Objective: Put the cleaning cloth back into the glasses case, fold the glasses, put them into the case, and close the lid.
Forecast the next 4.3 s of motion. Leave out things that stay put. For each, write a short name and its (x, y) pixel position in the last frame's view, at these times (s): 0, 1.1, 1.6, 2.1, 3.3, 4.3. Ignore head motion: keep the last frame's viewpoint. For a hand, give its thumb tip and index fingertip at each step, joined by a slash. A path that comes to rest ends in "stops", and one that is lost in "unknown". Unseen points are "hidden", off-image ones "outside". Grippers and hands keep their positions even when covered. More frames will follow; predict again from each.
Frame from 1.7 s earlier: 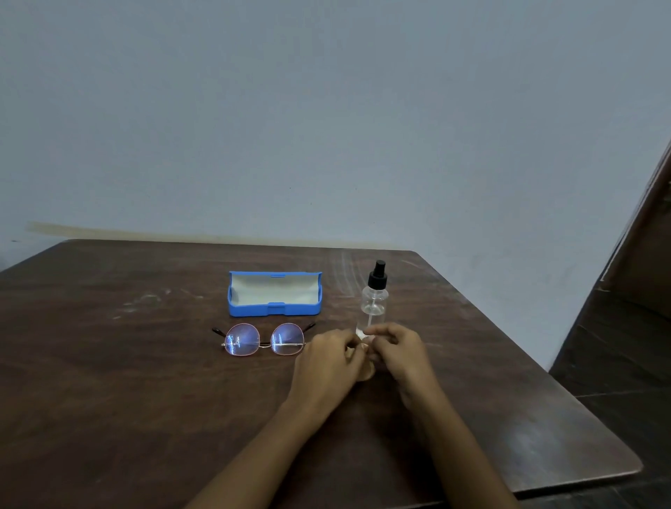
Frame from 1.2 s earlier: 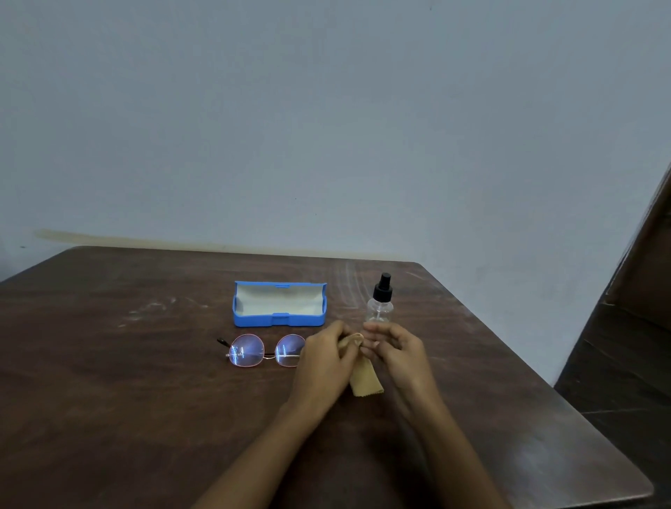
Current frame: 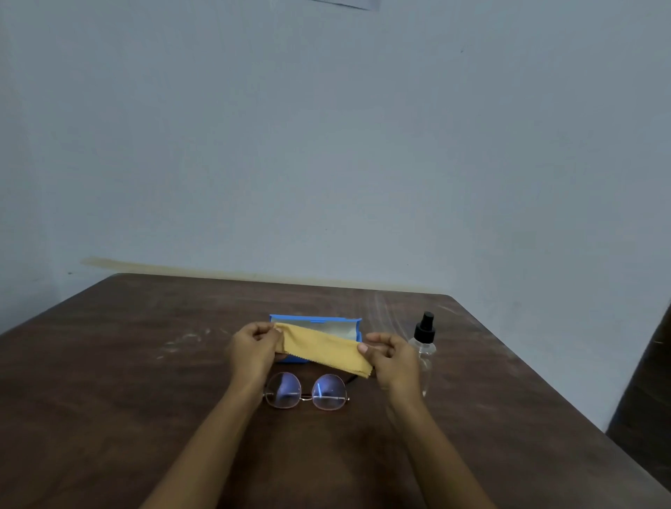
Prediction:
yellow cleaning cloth: (324, 349) (314, 338) (314, 344) stops
left hand: (275, 328)/(277, 327) (274, 322)/(275, 319) (277, 324)/(282, 320) (280, 325)/(284, 318) (286, 323)/(277, 330) (252, 354)/(247, 360)
right hand: (358, 345)/(362, 337) (353, 329)/(349, 325) (353, 328)/(346, 324) (354, 329)/(342, 332) (350, 332)/(346, 318) (346, 345)/(336, 338)

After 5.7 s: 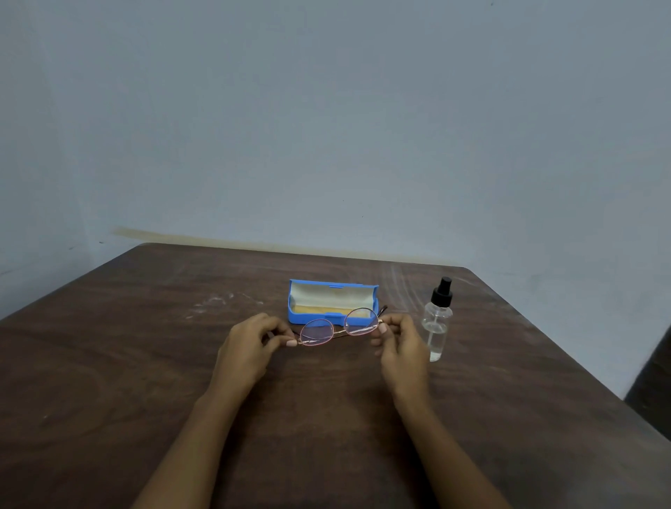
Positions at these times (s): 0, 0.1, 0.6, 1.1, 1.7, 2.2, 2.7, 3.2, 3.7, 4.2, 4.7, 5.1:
pink-rimmed glasses: (339, 329) (344, 326) (352, 322) (352, 324) (356, 332) (333, 302) (320, 311) (321, 307) (327, 294) (332, 299) (332, 296) (332, 302)
left hand: (294, 340)/(294, 341) (296, 326)/(296, 328) (399, 285)/(399, 283) (400, 281)/(395, 279) (385, 277)/(380, 279) (316, 253)/(307, 258) (287, 284)/(290, 295) (288, 292)/(283, 293) (296, 284)/(290, 288) (302, 285)/(297, 285) (293, 281)/(292, 279) (298, 286)/(296, 281)
right hand: (382, 325)/(378, 323) (388, 321)/(384, 319) (392, 311)/(390, 305) (392, 306)/(393, 299) (391, 305)/(392, 289) (359, 336)/(353, 321) (358, 332)/(358, 323) (359, 315)/(352, 306) (368, 292)/(363, 287) (371, 296)/(370, 289) (370, 294)/(369, 288) (367, 301)/(366, 294)

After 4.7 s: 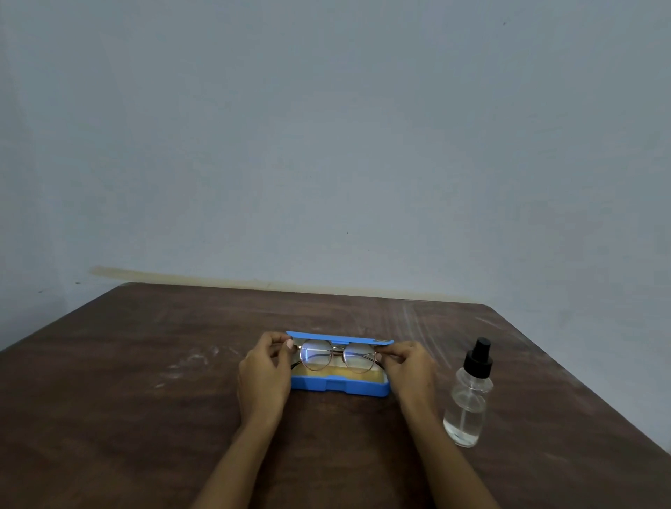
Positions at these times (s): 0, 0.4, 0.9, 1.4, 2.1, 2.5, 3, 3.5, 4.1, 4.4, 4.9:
blue glasses case: (338, 367) (338, 367) (338, 367) (338, 367) (338, 366) (336, 370) (334, 370) (333, 372) (336, 372) (335, 379) (346, 407)
left hand: (288, 338)/(288, 335) (294, 347)/(292, 338) (297, 376)/(299, 370) (298, 360)/(298, 358) (289, 334)/(295, 325) (300, 345)/(293, 344) (301, 356)/(290, 334) (302, 361)/(290, 339) (301, 362)/(285, 337) (298, 373)/(277, 349) (301, 404)/(282, 378)
right hand: (382, 350)/(380, 342) (379, 359)/(377, 350) (375, 363)/(372, 357) (387, 359)/(377, 352) (392, 333)/(377, 332) (373, 353)/(376, 339) (376, 365)/(357, 347) (377, 367)/(359, 348) (372, 370)/(385, 350) (382, 384)/(391, 361) (403, 413)/(408, 381)

